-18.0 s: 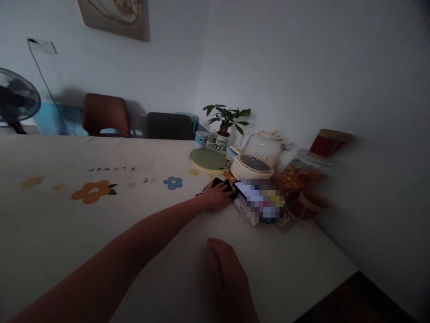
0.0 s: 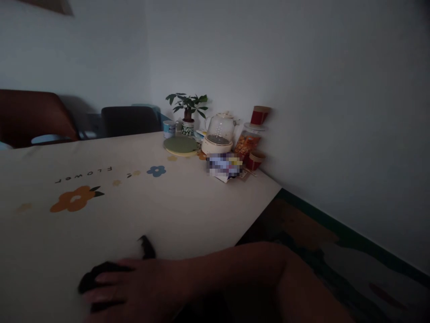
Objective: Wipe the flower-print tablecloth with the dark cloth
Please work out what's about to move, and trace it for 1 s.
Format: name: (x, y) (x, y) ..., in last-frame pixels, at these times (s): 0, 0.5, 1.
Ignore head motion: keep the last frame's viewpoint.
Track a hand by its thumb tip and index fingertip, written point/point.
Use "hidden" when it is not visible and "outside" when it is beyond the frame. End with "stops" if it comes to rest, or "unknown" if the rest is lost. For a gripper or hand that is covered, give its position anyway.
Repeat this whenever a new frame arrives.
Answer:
dark cloth: (116, 276) (190, 224) (204, 217)
right hand: outside/(84, 322) (185, 246)/(175, 217) (233, 191)/(222, 193)

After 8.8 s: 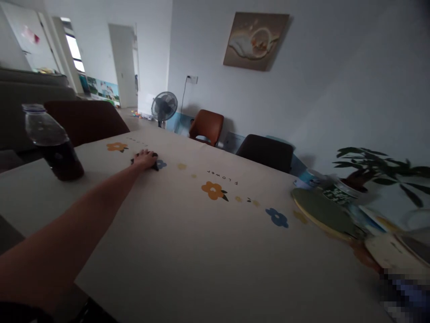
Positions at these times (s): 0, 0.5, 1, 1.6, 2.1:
dark cloth: (146, 162) (115, 154) (146, 178) (250, 201) (330, 255)
left hand: (156, 157)/(154, 154) (124, 151)/(122, 149) (159, 177)/(160, 169) (265, 203)/(257, 197) (363, 278)/(355, 266)

